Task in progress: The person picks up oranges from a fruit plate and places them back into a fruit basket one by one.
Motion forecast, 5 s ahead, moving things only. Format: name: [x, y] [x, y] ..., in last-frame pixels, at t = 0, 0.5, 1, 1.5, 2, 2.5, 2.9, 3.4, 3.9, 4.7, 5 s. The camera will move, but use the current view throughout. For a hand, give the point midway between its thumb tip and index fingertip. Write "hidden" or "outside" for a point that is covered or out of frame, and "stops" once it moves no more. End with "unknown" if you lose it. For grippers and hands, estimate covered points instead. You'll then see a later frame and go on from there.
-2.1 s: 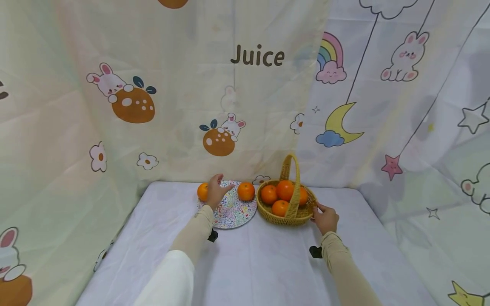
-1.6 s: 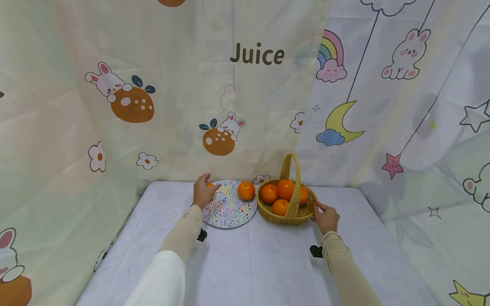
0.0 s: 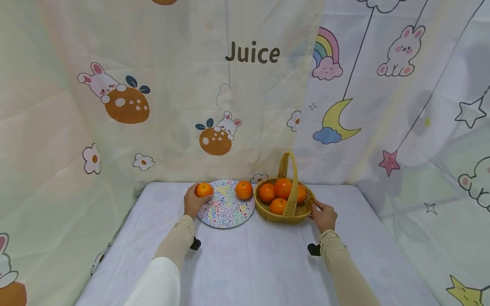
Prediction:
orange: [204, 191] [208, 189] [224, 184] [240, 183] [253, 186] [262, 190] [264, 192] [265, 194] stops
left hand: [205, 190] [210, 187] [227, 182] [241, 181] [255, 184] [266, 188] [267, 190] [268, 192] [265, 192] [251, 187] [244, 185]

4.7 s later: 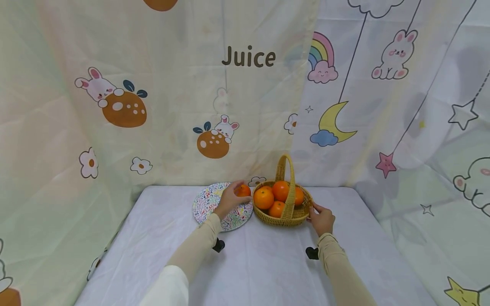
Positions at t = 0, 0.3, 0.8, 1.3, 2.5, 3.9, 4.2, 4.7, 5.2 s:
orange: [242, 192] [242, 192] [242, 192] [242, 193] [243, 192] [248, 180] [253, 178] [262, 178] [265, 180]
left hand: [249, 189] [241, 187] [239, 189] [241, 190] [244, 191] [249, 177] [254, 175] [264, 175] [266, 177]

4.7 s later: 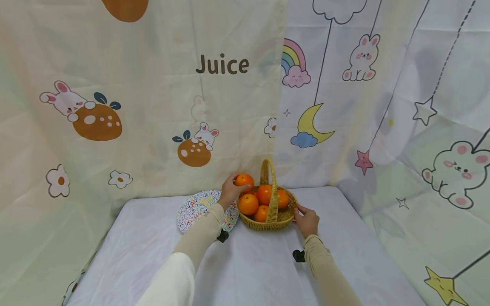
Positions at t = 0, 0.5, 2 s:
orange: [244, 183] [247, 185] [267, 196]

